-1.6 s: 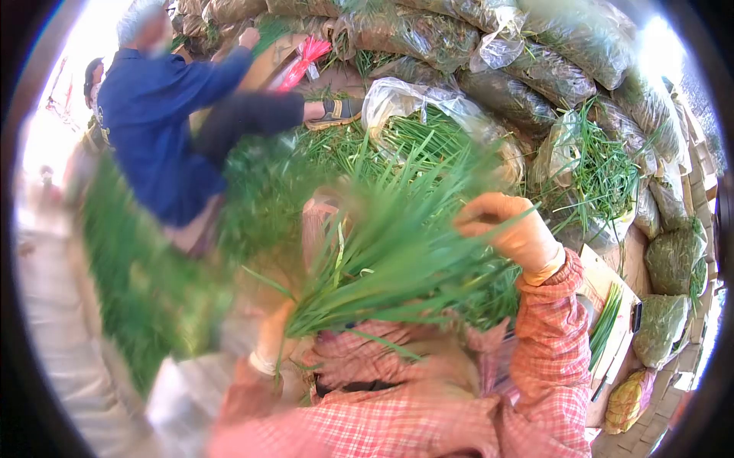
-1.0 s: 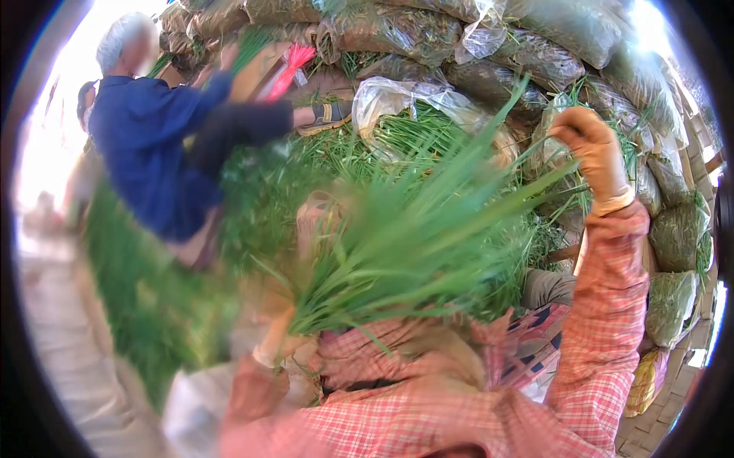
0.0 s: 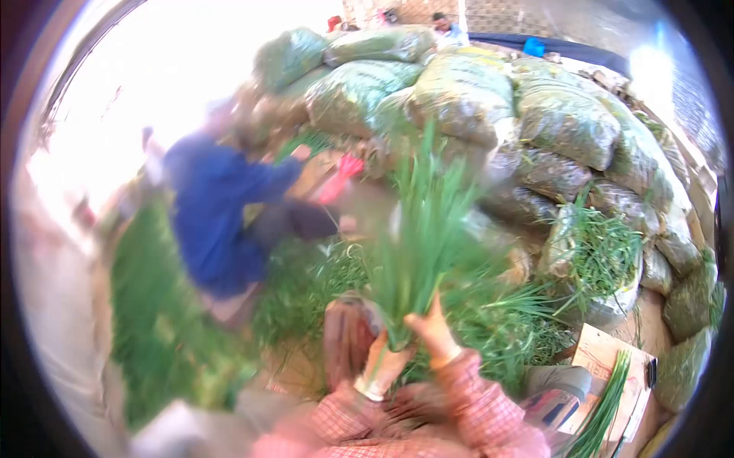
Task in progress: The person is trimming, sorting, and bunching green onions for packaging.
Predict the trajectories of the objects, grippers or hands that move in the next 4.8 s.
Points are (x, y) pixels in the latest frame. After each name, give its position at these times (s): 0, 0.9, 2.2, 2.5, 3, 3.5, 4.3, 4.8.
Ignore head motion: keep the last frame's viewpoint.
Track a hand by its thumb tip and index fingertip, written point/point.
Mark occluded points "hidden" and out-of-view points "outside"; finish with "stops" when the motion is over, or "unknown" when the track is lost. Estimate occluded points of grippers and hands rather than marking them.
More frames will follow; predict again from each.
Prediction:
bunch of green onions: (415, 246) (448, 319) (429, 264) (443, 262) (358, 316) (343, 334) (370, 357) (362, 360)
left hand: (412, 342)/(401, 318) (437, 286)/(450, 257) (387, 128)/(370, 165) (421, 128)/(409, 168) (302, 267)/(313, 275) (255, 347)/(269, 341) (283, 350)/(299, 357) (278, 357)/(291, 360)
right hand: (401, 320)/(417, 280) (456, 392)/(445, 368) (491, 369)/(494, 367) (469, 312)/(494, 273) (527, 335)/(528, 329) (385, 346)/(388, 330) (463, 360)/(466, 350) (479, 338)/(483, 335)

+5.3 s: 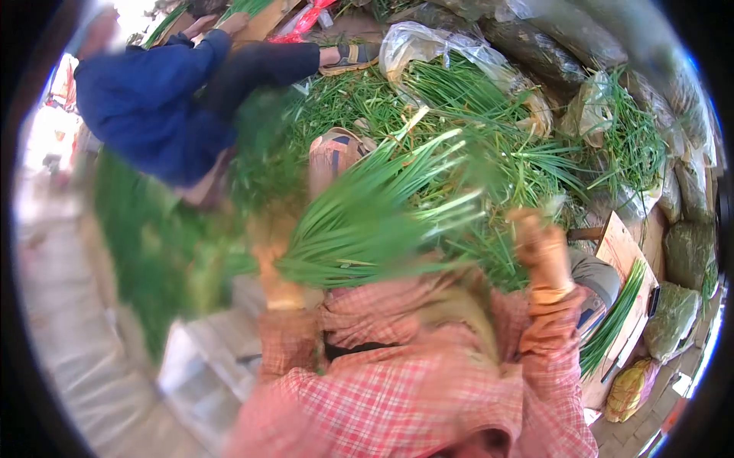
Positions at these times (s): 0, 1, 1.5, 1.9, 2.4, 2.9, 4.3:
left hand: (254, 252)/(278, 250) (288, 265)/(286, 259) (298, 267)/(288, 261) (276, 262)/(292, 260) (263, 255)/(280, 256) (260, 256)/(276, 260) (255, 259)/(270, 256)
right hand: (521, 217)/(513, 216) (463, 256)/(463, 254) (523, 220)/(535, 205) (488, 218)/(484, 234) (432, 214)/(435, 213) (515, 202)/(521, 193) (406, 167)/(431, 131)

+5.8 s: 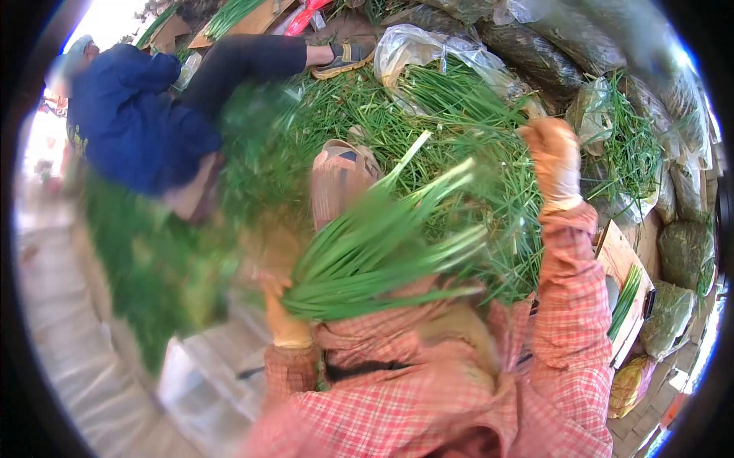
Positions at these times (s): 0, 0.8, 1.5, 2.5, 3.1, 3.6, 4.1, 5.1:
bunch of green onions: (373, 252) (373, 255) (357, 247) (371, 254) (366, 259) (366, 260) (356, 261) (362, 273)
left hand: (262, 283)/(280, 286) (266, 279)/(288, 280) (288, 284)/(305, 274) (296, 273)/(317, 266) (264, 266)/(288, 257) (266, 275)/(282, 260) (255, 284)/(273, 278) (236, 284)/(260, 292)
right hand: (526, 126)/(532, 134) (496, 217)/(495, 208) (423, 214)/(434, 193) (445, 232)/(433, 200) (561, 206)/(562, 197) (448, 256)/(470, 247) (402, 312)/(404, 310) (476, 261)/(472, 264)

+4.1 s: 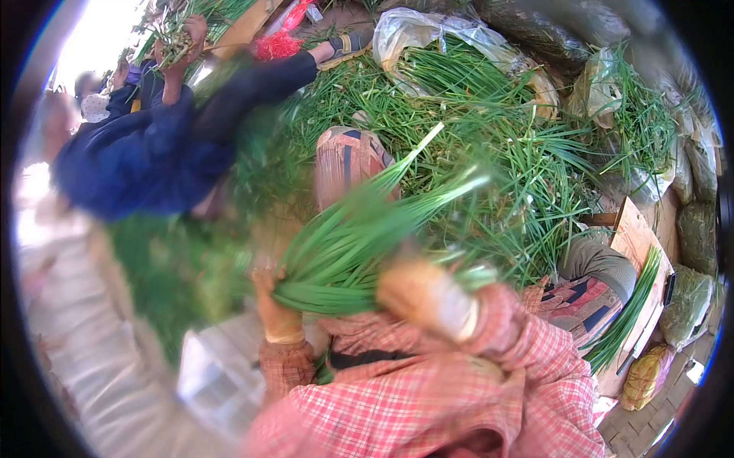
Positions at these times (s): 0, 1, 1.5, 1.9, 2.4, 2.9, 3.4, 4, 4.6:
bunch of green onions: (356, 246) (356, 257) (399, 234) (582, 232) (638, 231) (536, 283) (578, 299) (535, 290) (599, 153)
left hand: (255, 272)/(272, 266) (231, 272)/(255, 279) (147, 165)/(248, 229) (576, 373)/(577, 353) (527, 311)/(538, 274) (564, 210)/(575, 203) (608, 239)/(613, 217) (523, 146)/(527, 169) (598, 357)/(600, 346)
right hand: (397, 296)/(398, 294) (473, 240)/(470, 244) (590, 267)/(593, 239) (605, 198)/(530, 175) (617, 305)/(602, 244) (538, 329)/(520, 294) (603, 185)/(548, 160) (609, 176)/(589, 155) (610, 294)/(546, 266)

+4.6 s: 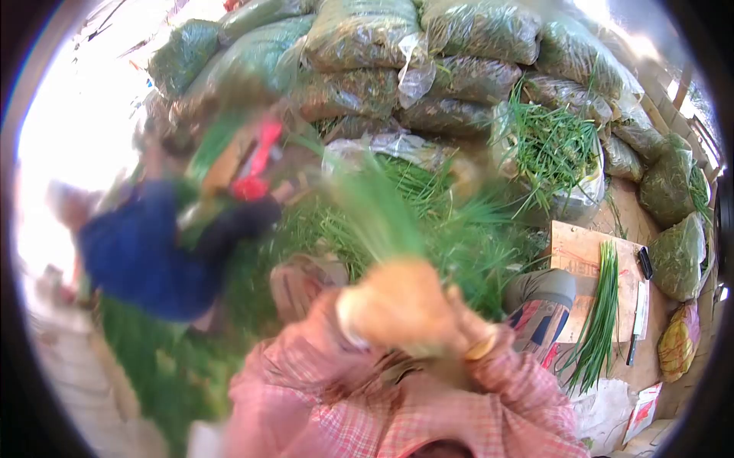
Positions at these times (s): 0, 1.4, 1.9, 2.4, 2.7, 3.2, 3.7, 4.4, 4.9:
bunch of green onions: (384, 223) (460, 230) (451, 222) (425, 235) (423, 245) (407, 241) (387, 229) (373, 225) (390, 206)
left hand: (441, 330)/(433, 321) (448, 331)/(449, 316) (443, 319)/(438, 301) (432, 316)/(435, 309) (422, 312)/(432, 309) (425, 310)/(428, 306) (396, 292)/(404, 299) (405, 291)/(407, 284) (409, 306)/(408, 294)
right hand: (451, 294)/(405, 295) (484, 338)/(480, 329) (459, 290)/(470, 279) (442, 282)/(447, 285) (452, 276)/(452, 279) (462, 279)/(467, 276) (419, 335)/(413, 323) (462, 410)/(458, 392) (458, 265)/(456, 243)

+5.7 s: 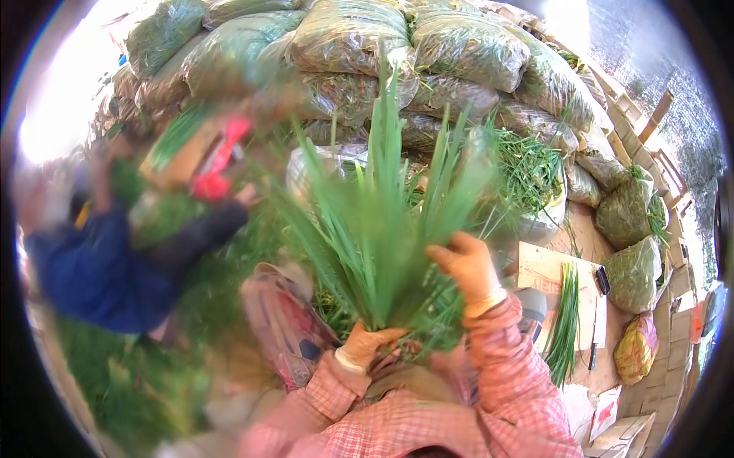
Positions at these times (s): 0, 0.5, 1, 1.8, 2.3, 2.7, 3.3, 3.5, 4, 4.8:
bunch of green onions: (384, 223) (376, 241) (367, 263) (360, 253) (331, 255) (398, 186) (569, 333) (572, 303) (553, 281) hidden
single green onion leaf: hidden hidden hidden (510, 304) (522, 359) hidden hidden hidden hidden hidden
left hand: (404, 331)/(404, 317) (397, 321)/(395, 316) (392, 316)/(397, 311) (373, 294)/(386, 296) (361, 290)/(366, 290) (407, 279)/(410, 267) (573, 322)/(574, 316) (508, 262)/(508, 246) (430, 303)/(439, 271) (321, 193)/(320, 199)
right hand: (431, 250)/(431, 241) (437, 252)/(437, 247) (445, 292)/(446, 289) (446, 361)/(440, 355) (534, 340)/(530, 345) (448, 313)/(435, 276) (573, 350)/(583, 320) (577, 293)/(589, 278) (554, 256)/(568, 236) (327, 204)/(327, 191)

